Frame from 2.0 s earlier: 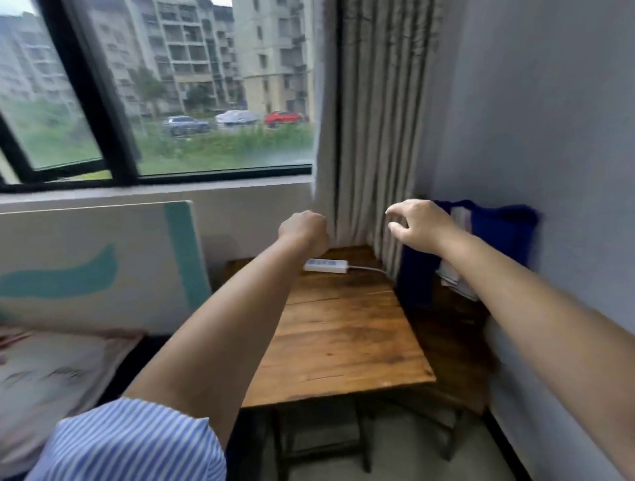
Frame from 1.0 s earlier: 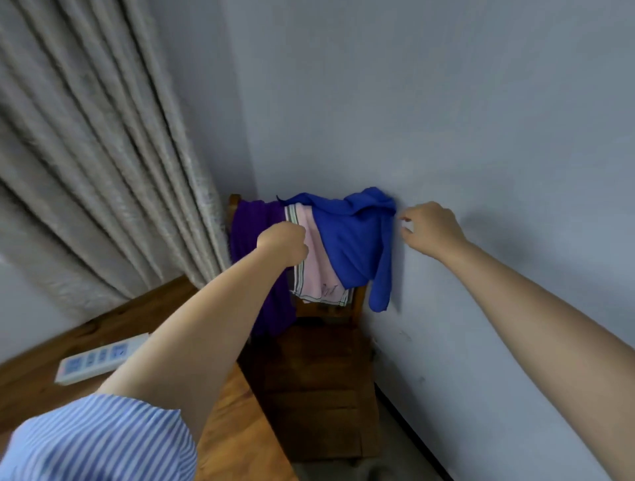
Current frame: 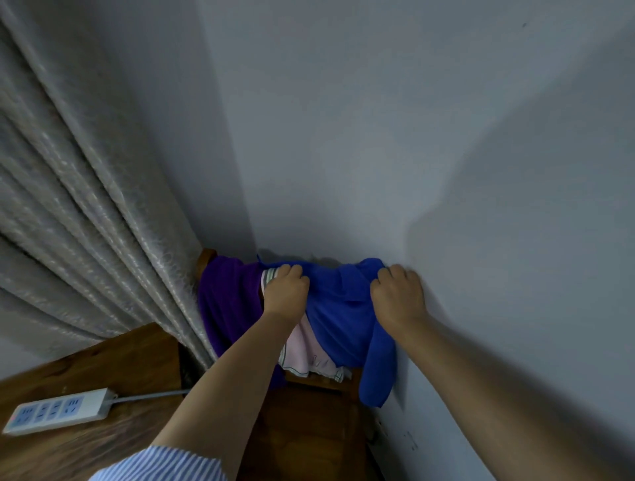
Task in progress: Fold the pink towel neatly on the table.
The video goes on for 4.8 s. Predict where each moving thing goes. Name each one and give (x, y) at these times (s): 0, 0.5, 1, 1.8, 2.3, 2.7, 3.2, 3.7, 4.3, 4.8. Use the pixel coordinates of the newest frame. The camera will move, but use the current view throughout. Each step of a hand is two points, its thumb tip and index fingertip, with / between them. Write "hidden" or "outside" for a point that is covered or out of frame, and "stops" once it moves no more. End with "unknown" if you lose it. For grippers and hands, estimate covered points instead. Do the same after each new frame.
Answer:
blue towel: (345, 315) (325, 285) (100, 388) outside outside outside outside outside outside outside
left hand: (297, 285)/(301, 280) (263, 234)/(266, 233) outside unknown
right hand: (394, 322)/(386, 315) (374, 244)/(365, 240) (167, 270)/(143, 278) outside outside outside outside outside outside outside

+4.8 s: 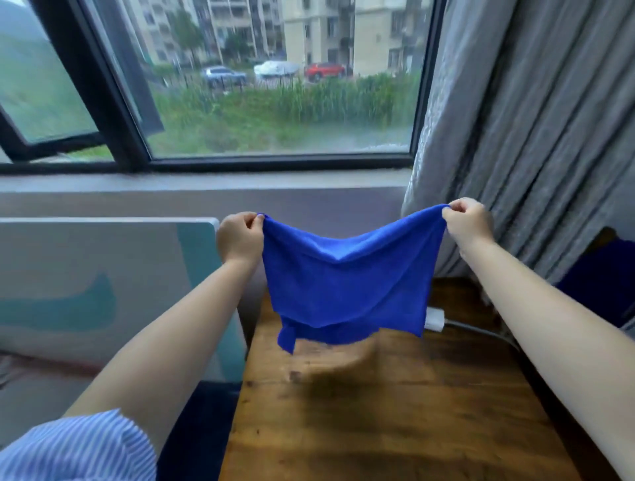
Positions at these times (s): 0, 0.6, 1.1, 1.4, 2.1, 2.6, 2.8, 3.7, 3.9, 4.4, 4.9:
blue towel: (349, 281) (347, 388) (348, 424) (347, 421) (348, 404) (350, 404) (355, 416) (365, 437) (362, 427) (365, 427) (364, 435)
left hand: (255, 211)/(257, 215) (262, 406)/(260, 411) outside (275, 409)/(271, 419) (279, 340)/(278, 330) (286, 333)/(289, 329) (297, 336)/(296, 336) (310, 342)/(314, 345) (306, 342)/(313, 338) (309, 346)/(311, 350) (312, 350)/(311, 350)
right hand: (447, 213)/(441, 215) (449, 419)/(457, 435) outside (417, 402)/(422, 412) (374, 325)/(370, 319) (399, 325)/(396, 327) (407, 345)/(404, 348) (456, 380)/(453, 387) (440, 370)/(438, 375) (438, 378)/(440, 377) (440, 378)/(440, 381)

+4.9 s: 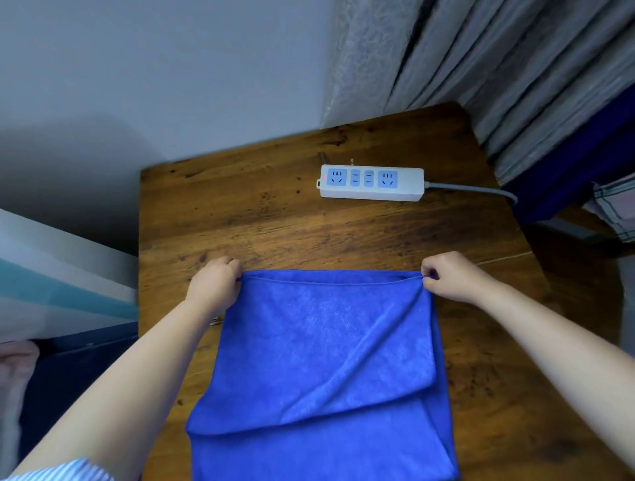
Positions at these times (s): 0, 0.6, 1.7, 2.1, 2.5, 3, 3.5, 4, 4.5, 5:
blue towel: (325, 372) (324, 379) (241, 343) (256, 331) (221, 264) (298, 460) (299, 395) (306, 362) (304, 367) (304, 359)
left hand: (235, 276)/(235, 274) (215, 277)/(213, 283) unknown
right hand: (422, 278)/(422, 284) (442, 284)/(445, 289) unknown

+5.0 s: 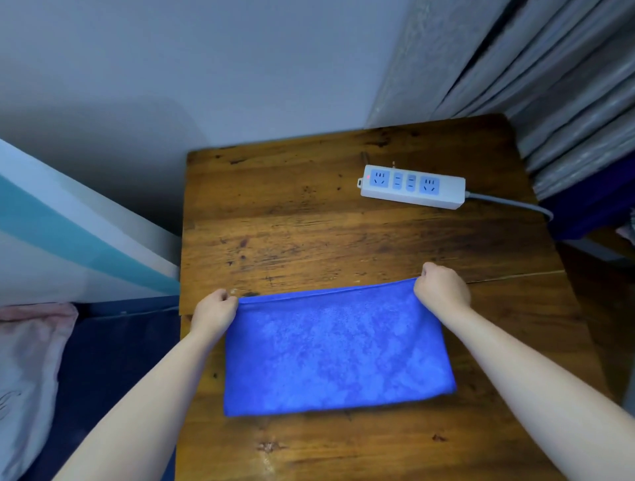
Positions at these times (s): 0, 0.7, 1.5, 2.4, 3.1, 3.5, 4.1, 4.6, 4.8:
blue towel: (335, 349) (337, 341) (334, 338) (351, 346) (424, 316) (404, 348) (381, 357) (379, 364) (379, 364)
left hand: (229, 299)/(232, 307) (234, 293)/(222, 294) (288, 367)/(271, 347) (402, 297)/(398, 279) (425, 231)/(445, 208) (365, 291)/(383, 287) (295, 344)/(311, 338) (340, 339)/(342, 328) (381, 320)/(375, 298)
right hand: (431, 275)/(425, 282) (430, 277)/(435, 270) (384, 365)/(393, 334) (423, 373)/(442, 363) (518, 284)/(518, 274) (475, 354)/(471, 345) (397, 438)/(390, 438) (416, 383)/(417, 364) (398, 364)/(406, 350)

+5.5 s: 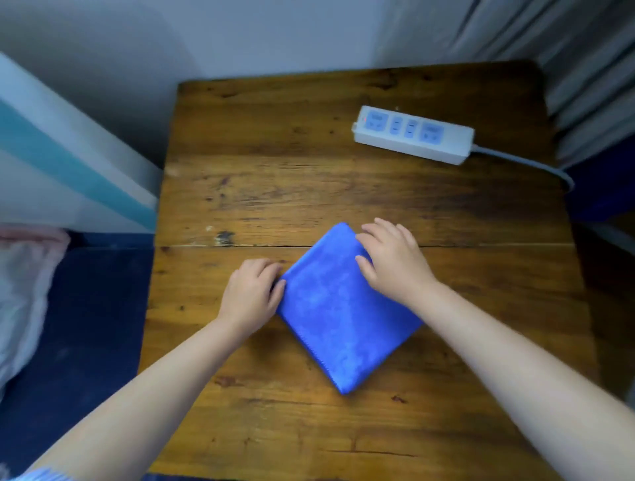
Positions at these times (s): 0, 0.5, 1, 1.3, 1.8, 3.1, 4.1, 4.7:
blue towel: (347, 307) (346, 309) (339, 321) (230, 381) outside hidden outside outside
left hand: (284, 282)/(276, 282) (275, 294)/(267, 298) (266, 312)/(264, 306) (160, 382)/(170, 365) outside unknown
right hand: (358, 253)/(356, 230) (337, 231)/(335, 241) (338, 243)/(331, 248) (258, 311)/(237, 297) outside unknown

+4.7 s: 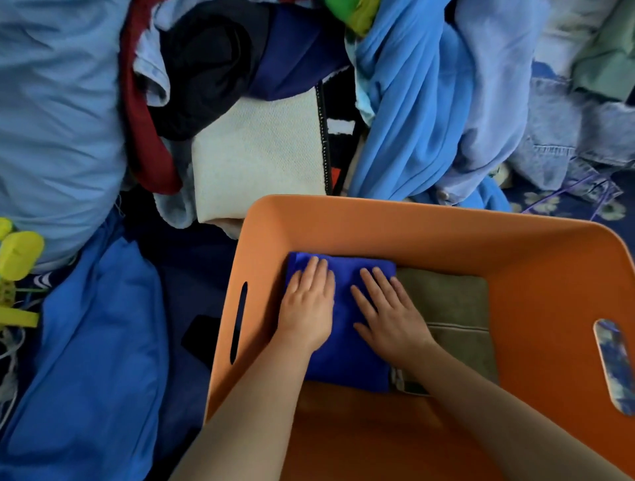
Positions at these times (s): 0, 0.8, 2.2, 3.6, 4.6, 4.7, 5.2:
left hand: (330, 304)/(323, 279) (354, 244)/(339, 225) unknown
right hand: (355, 322)/(360, 298) (416, 258)/(411, 204) unknown

